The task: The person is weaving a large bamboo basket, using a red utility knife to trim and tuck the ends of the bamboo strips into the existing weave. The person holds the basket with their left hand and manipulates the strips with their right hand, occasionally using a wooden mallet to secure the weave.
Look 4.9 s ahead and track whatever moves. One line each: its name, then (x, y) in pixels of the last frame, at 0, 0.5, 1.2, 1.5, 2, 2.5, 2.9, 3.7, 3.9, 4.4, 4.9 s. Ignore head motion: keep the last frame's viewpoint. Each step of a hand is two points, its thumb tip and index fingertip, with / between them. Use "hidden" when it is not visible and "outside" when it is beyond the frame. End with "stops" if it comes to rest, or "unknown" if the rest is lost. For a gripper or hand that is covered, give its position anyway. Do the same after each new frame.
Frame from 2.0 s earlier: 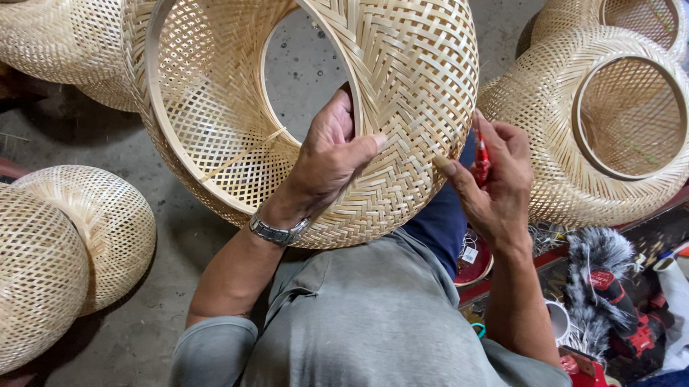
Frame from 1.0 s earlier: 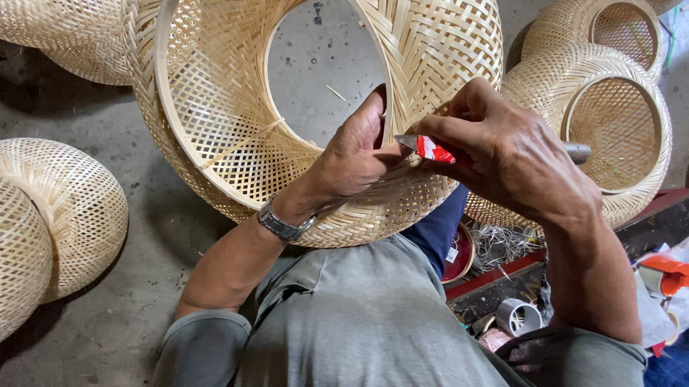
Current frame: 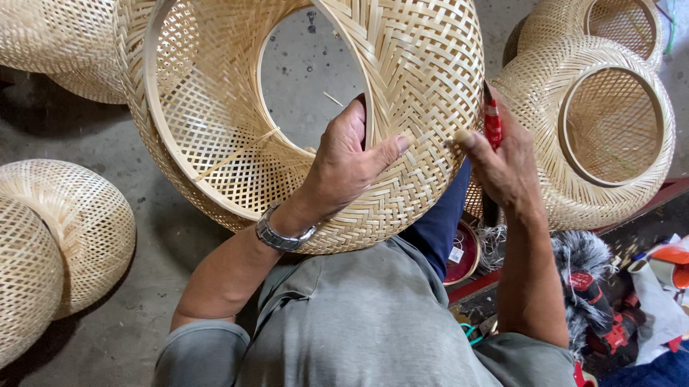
large woven bamboo basket: (301, 102) (274, 85) (285, 90) (291, 96) (261, 59) (223, 64) (228, 38) (204, 23) stops
red-taped knife with wooden handle: (492, 140) (461, 141) (462, 148) (461, 157) (441, 157) (432, 159) (448, 150) (405, 118) (407, 115) (424, 104) (414, 115)
left hand: (406, 139)/(408, 107) (387, 144)/(384, 116) outside/(331, 46) outside (315, 5)/outside (309, 6)/(307, 16) (298, 23)/(291, 25) (317, 54)/(317, 58) (318, 55)/(318, 54) (310, 49)/(308, 52) (323, 52)/(321, 61)
right hand: (465, 132)/(477, 83) (432, 148)/(460, 72) (421, 151)/(458, 79) (419, 157)/(460, 89) (397, 156)/(435, 91) (396, 152)/(420, 95) (450, 131)/(444, 105) (385, 119)/(416, 52) (384, 117)/(418, 45) (408, 102)/(424, 59) (390, 118)/(425, 47)

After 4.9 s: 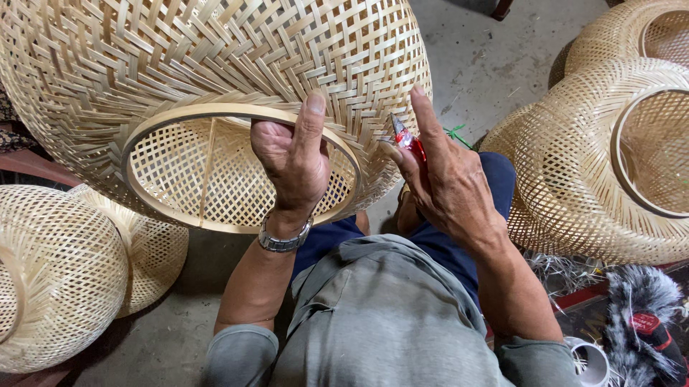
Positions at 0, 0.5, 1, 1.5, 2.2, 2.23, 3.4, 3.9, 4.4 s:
large woven bamboo basket: (215, 88) (211, 90) (219, 91) (235, 87) (244, 92) (244, 92) (239, 105) (245, 105) (245, 105)
red-taped knife with wooden handle: (416, 153) (418, 145) (418, 147) (418, 154) (464, 167) (463, 167) (392, 185) (397, 187) (394, 192)
left hand: (322, 102)/(322, 109) (318, 103)/(322, 127) (315, 105)/(315, 128) (319, 108)/(316, 110) (328, 116)/(296, 91) (329, 117)/(296, 92) (338, 146)/(296, 112) (338, 152)/(309, 123) (340, 151)/(305, 121)
right hand: (393, 155)/(423, 90) (397, 153)/(433, 79) (392, 150)/(392, 111) (393, 160)/(392, 124) (446, 153)/(450, 130) (441, 157)/(446, 131) (389, 178)/(379, 144) (377, 173)/(382, 144) (378, 175)/(378, 147)

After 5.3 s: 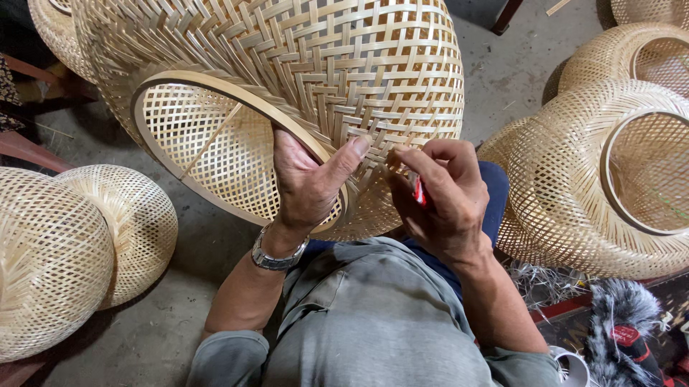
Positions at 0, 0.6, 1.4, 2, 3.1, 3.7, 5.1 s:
large woven bamboo basket: (271, 91) (273, 92) (271, 97) (275, 100) (321, 93) (334, 116) (334, 119)
red-taped knife with wooden handle: (419, 193) (408, 184) (429, 196) (422, 189) (462, 186) (481, 183) (466, 197)
left hand: (359, 144)/(329, 108) (358, 143)/(326, 100) (351, 137)/(309, 85) (353, 144)/(311, 86) (398, 128)/(384, 89) (398, 138)/(383, 76) (393, 171)/(386, 114)
right hand: (393, 175)/(405, 149) (392, 178)/(399, 143) (401, 180)/(406, 155) (394, 189)/(399, 156) (452, 194)/(474, 155) (435, 207)/(448, 152) (427, 223)/(431, 168)

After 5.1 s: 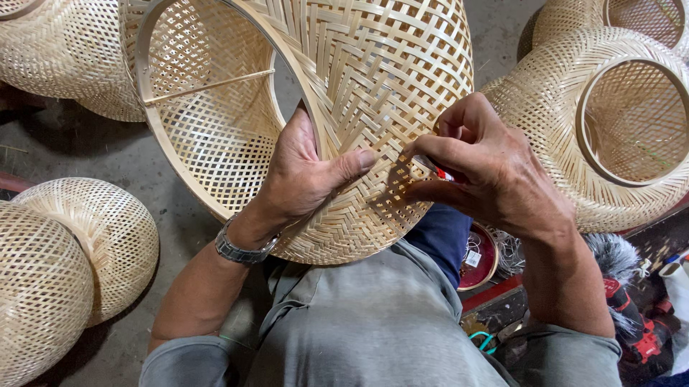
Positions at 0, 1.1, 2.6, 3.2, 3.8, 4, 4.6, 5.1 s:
large woven bamboo basket: (301, 108) (300, 108) (301, 117) (298, 120) stops
red-taped knife with wooden handle: (445, 174) (445, 207) (471, 200) (447, 187) (442, 189) (429, 211) (437, 209) (501, 200)
left hand: (368, 156)/(356, 96) (368, 155)/(348, 84) (368, 157)/(364, 120) (367, 161)/(368, 119) (364, 159)/(366, 118) (368, 159)/(370, 113) stops
right hand: (409, 205)/(407, 148) (403, 220)/(399, 164) (423, 209)/(434, 164) (409, 209)/(409, 161) (406, 212)/(406, 168) (397, 227)/(390, 187) (399, 235)/(402, 180) (444, 204)/(456, 143)

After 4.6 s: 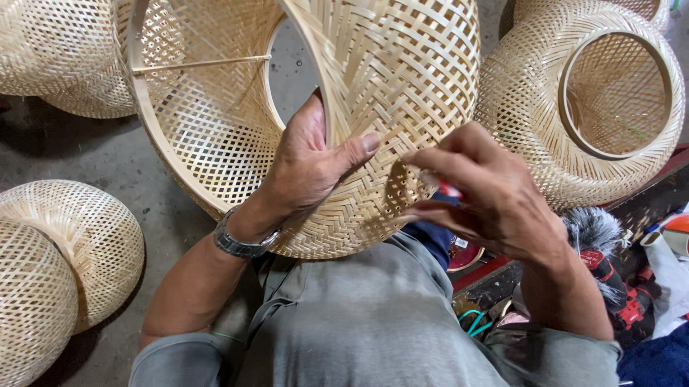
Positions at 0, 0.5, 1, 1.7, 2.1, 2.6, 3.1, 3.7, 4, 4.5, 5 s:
large woven bamboo basket: (299, 102) (300, 104) (298, 105) (331, 128) (334, 132) (329, 131) (321, 129) (309, 112) (294, 103) (283, 93) (276, 92)
red-taped knife with wooden handle: (448, 188) (511, 177) (541, 144) (508, 191) (506, 193) (520, 214) (541, 242) (487, 233) (481, 233) (497, 239) (510, 242)
left hand: (374, 138)/(375, 96) (380, 145)/(378, 94) (378, 142)/(377, 91) (376, 158)/(399, 132) (380, 167)/(407, 142) (381, 167)/(407, 146) (389, 168)/(411, 150) (387, 147)/(396, 108) (401, 145)/(401, 102) (415, 150)/(407, 117) (411, 143)/(402, 100)
right hand: (409, 217)/(410, 160) (452, 184)/(465, 121) (466, 171)/(432, 130) (453, 213)/(434, 174) (463, 217)/(428, 174) (437, 234)/(447, 190) (416, 216)/(441, 203) (444, 212)/(452, 178) (441, 206)/(448, 181) (441, 199)/(452, 168) (426, 194)/(447, 166)

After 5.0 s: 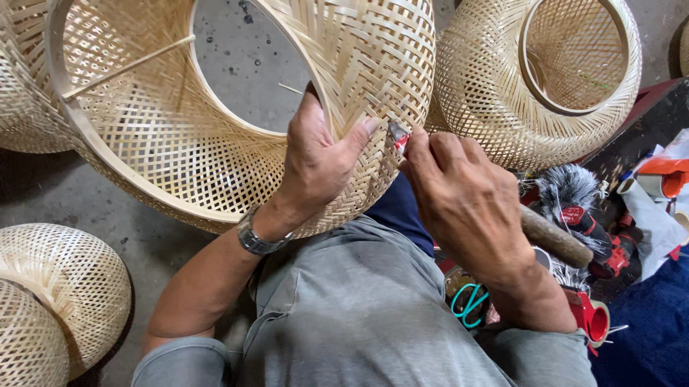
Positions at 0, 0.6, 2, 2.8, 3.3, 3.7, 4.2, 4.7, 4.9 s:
large woven bamboo basket: (226, 86) (260, 93) (263, 99) (279, 104) (281, 104) (279, 103) (262, 87) (281, 90) (289, 87)
red-taped knife with wooden handle: (490, 201) (427, 170) (419, 173) (427, 152) (431, 152) (462, 142) (454, 124) (473, 128) (470, 121)
left hand: (376, 119)/(359, 75) (356, 115)/(346, 69) (335, 111)/(341, 86) (337, 120)/(352, 82) (340, 122)/(354, 86) (336, 111)/(344, 64) (315, 96)/(317, 57) (325, 96)/(326, 52) (320, 85)/(317, 40)
right hand: (400, 168)/(416, 136) (387, 146)/(401, 127) (379, 154)/(385, 133) (383, 169)/(388, 126) (383, 173)/(391, 132) (422, 144)/(446, 79) (394, 140)/(434, 49) (429, 128)/(466, 56) (442, 123)/(464, 62)

